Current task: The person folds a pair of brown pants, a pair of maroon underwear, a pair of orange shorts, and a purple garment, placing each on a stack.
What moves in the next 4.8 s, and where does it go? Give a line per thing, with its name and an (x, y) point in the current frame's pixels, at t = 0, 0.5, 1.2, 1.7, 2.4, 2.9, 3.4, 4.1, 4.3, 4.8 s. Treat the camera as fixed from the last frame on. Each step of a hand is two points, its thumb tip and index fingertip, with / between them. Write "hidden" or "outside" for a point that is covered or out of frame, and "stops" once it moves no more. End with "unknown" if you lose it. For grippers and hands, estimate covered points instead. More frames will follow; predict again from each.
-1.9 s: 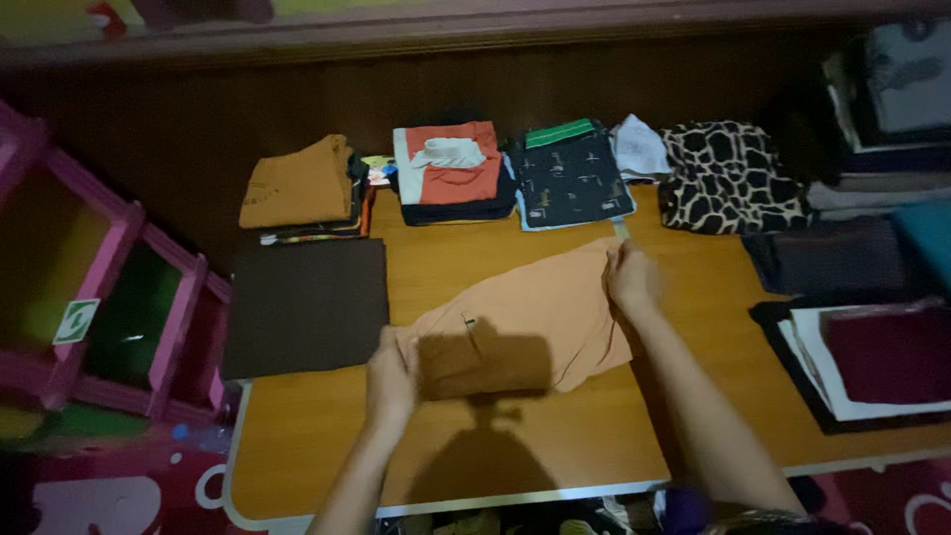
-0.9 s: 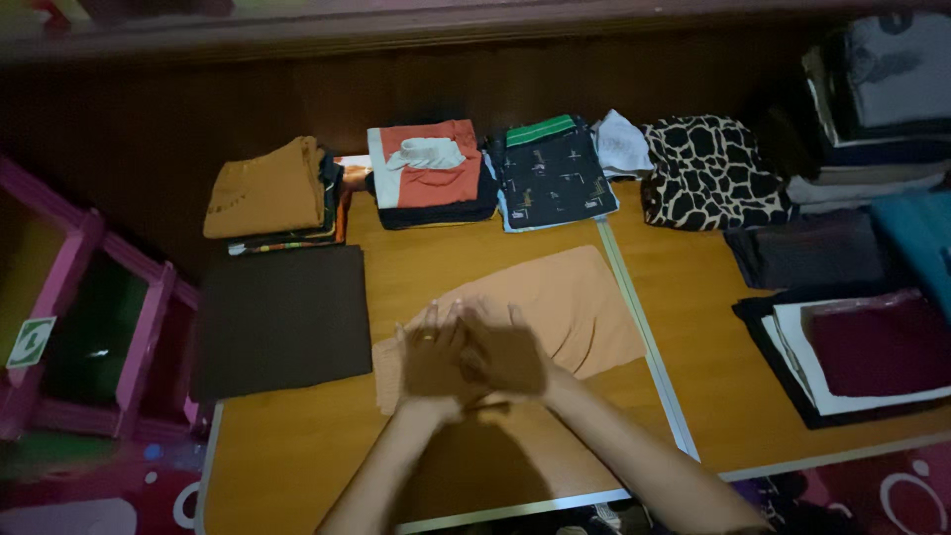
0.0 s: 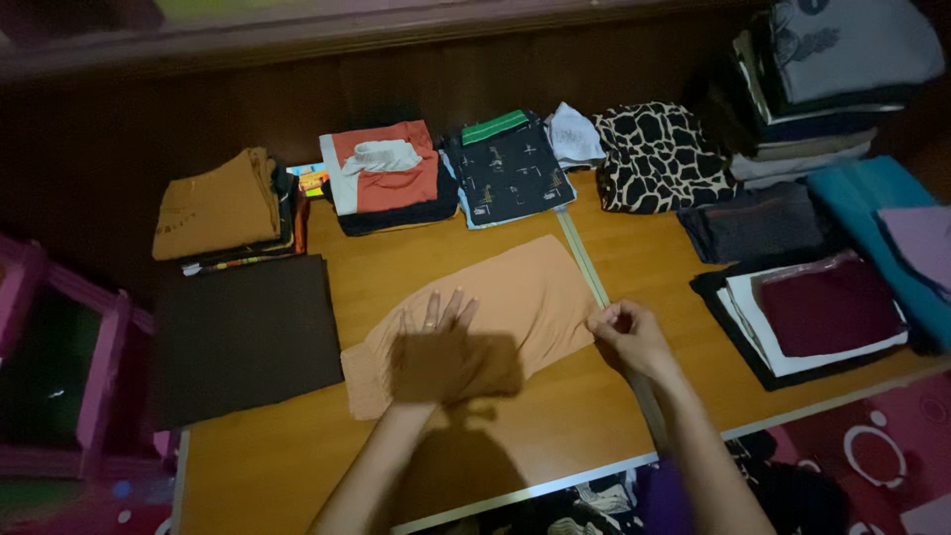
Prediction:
light orange shorts: (478, 327) (482, 326) (479, 324) (479, 324) (479, 324) (486, 340) (480, 363) (502, 326) stops
left hand: (484, 346)/(472, 301) (487, 344)/(471, 299) (379, 333)/(367, 330) (509, 351)/(495, 323) (457, 344)/(427, 299) (433, 333)/(416, 313) (420, 372)/(416, 372) (457, 353)/(449, 354) (459, 351)/(449, 336) (533, 360)/(519, 325)
right hand: (593, 323)/(603, 328) (594, 329)/(605, 339) (510, 301)/(518, 262) (506, 301)/(514, 265) (444, 328)/(442, 289) (493, 332)/(493, 292) (486, 449)/(474, 428) (544, 318)/(555, 334) (553, 321)/(566, 327) (551, 328)/(562, 327)

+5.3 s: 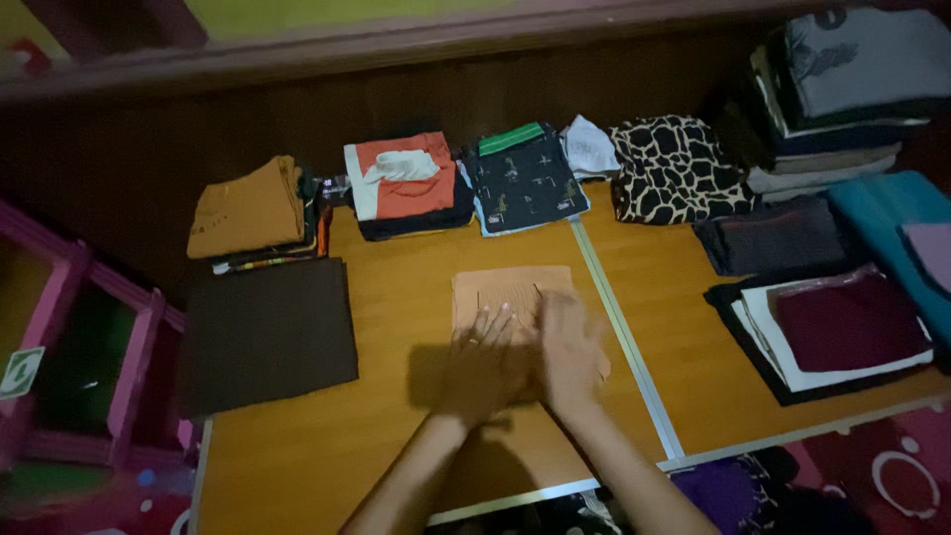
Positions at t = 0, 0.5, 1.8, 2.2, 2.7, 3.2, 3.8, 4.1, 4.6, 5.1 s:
light orange shorts: (520, 327) (520, 327) (520, 327) (517, 326) (520, 320) (534, 245) (410, 129) (408, 150) (408, 160) (416, 169)
left hand: (527, 367)/(513, 313) (500, 352)/(489, 317) (512, 354)/(496, 314) (457, 332)/(434, 317) (472, 327)/(468, 316) (483, 256)/(484, 248) (353, 134)/(346, 118) (355, 150)/(348, 140) (357, 156)/(330, 114) (396, 159)/(386, 118)
right hand: (540, 331)/(550, 296) (575, 323)/(578, 293) (517, 347)/(527, 297) (558, 315)/(584, 299) (548, 310)/(558, 300) (567, 229)/(570, 211) (452, 129)/(456, 110) (439, 142)/(446, 124) (426, 143)/(449, 95) (409, 152)/(405, 113)

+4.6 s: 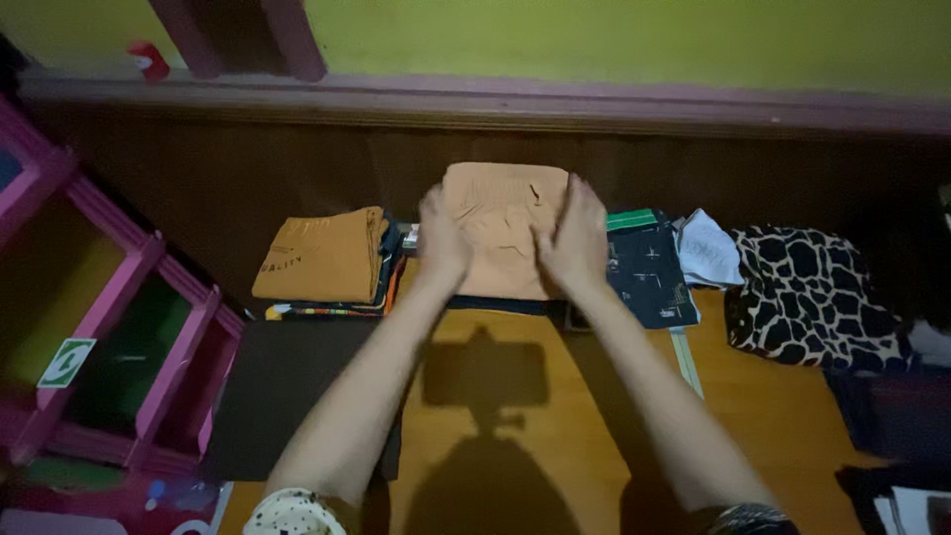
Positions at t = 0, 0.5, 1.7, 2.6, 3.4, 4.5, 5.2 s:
light orange shorts: (504, 230) (525, 274) stops
left hand: (458, 226)/(441, 179) (499, 238)/(499, 195) outside outside unknown
right hand: (536, 228)/(574, 184) (514, 233)/(520, 191) outside outside outside (818, 496)/(872, 519) (811, 532)/outside

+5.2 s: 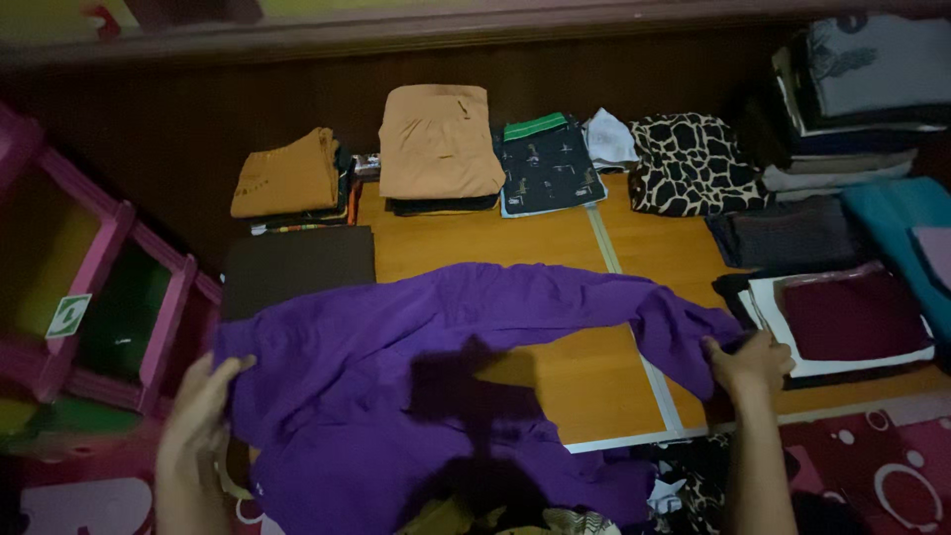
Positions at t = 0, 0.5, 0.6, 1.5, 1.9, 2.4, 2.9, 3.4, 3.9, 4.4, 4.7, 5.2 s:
purple pants: (438, 349) (415, 359) (427, 360) (418, 333) (414, 342) (446, 364) (439, 365) (450, 362) (480, 353) (451, 359) (443, 350) (461, 344)
left hand: (250, 352)/(255, 348) (83, 355)/(81, 385) (77, 328)/(62, 352) (157, 352)/(137, 347) (251, 477)/(200, 467) (132, 439)/(103, 440) unknown
right hand: (703, 344)/(762, 341) (807, 264)/(823, 251) (801, 241)/(813, 227) (737, 317)/(744, 330) (653, 496)/(653, 471) (747, 322)/(765, 304) (747, 392)/(770, 387) (784, 373)/(798, 380) (758, 343)/(771, 348) (747, 351)/(756, 341) (761, 348)/(750, 329) (829, 315)/(832, 311)

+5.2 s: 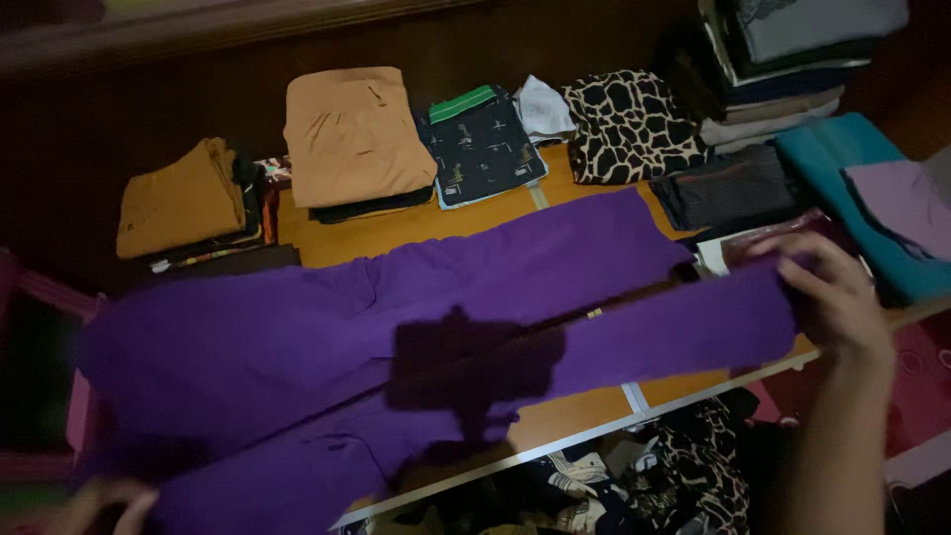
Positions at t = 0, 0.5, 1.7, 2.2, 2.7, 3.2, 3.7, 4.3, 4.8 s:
purple pants: (401, 357) (391, 333) (429, 335) (426, 333) (418, 338) (421, 341) (425, 335) (394, 339) (395, 324)
left hand: (165, 468)/(167, 453) (207, 372)/(207, 363) (208, 431)/(203, 405) (148, 441)/(97, 396) (87, 436)/(62, 395) (96, 439)/(95, 431) (115, 399)/(121, 397) (70, 438)/(74, 424) (51, 434)/(42, 418)
right hand: (773, 270)/(775, 265) (653, 215)/(660, 215) (680, 222)/(695, 221) (677, 218)/(695, 220) (668, 221)/(685, 227) (663, 222)/(677, 233) (663, 228)/(673, 244) (753, 214)/(758, 216) (825, 107)/(827, 110)

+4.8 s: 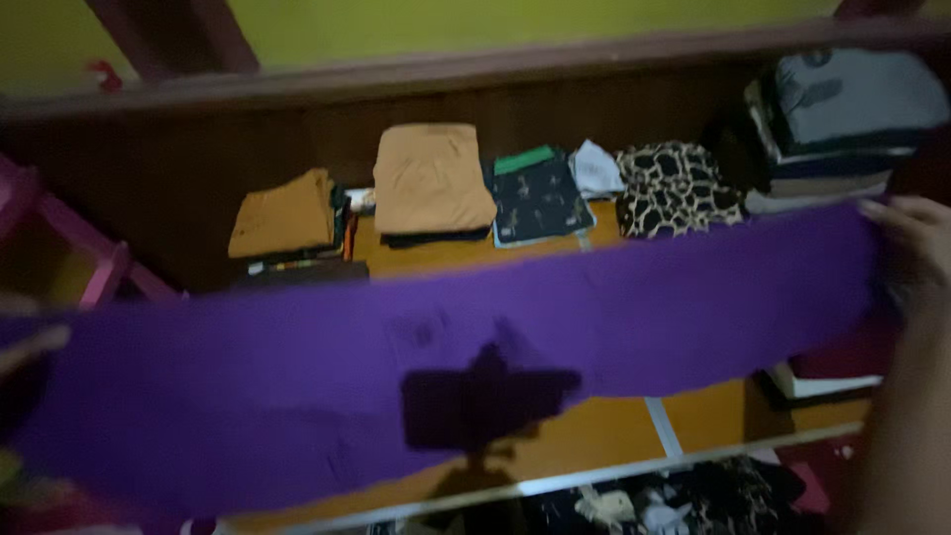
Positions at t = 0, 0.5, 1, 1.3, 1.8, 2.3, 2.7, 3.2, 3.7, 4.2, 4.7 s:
purple pants: (446, 357) (429, 318) (433, 349) (440, 355) (423, 374) (440, 380) (440, 380) (437, 372) (438, 380) (450, 383) (426, 395)
left hand: (141, 413)/(137, 398) (119, 471)/(116, 448) (145, 443)/(122, 428) (166, 436)/(161, 449) (121, 455)/(104, 457) (427, 388)/(415, 345) (493, 407)/(473, 347) (506, 439)/(504, 427) (509, 407)/(503, 392) (514, 372)/(487, 328) (350, 381)/(329, 371)
right hand: (861, 208)/(865, 211) (769, 320)/(769, 321) (737, 329)/(746, 321) (690, 357)/(708, 329) (674, 385)/(655, 351) (583, 339)/(592, 309) (626, 348)/(649, 316) (740, 366)/(765, 370) (711, 354)/(737, 343) (584, 350)/(606, 312) (726, 401)/(769, 403)

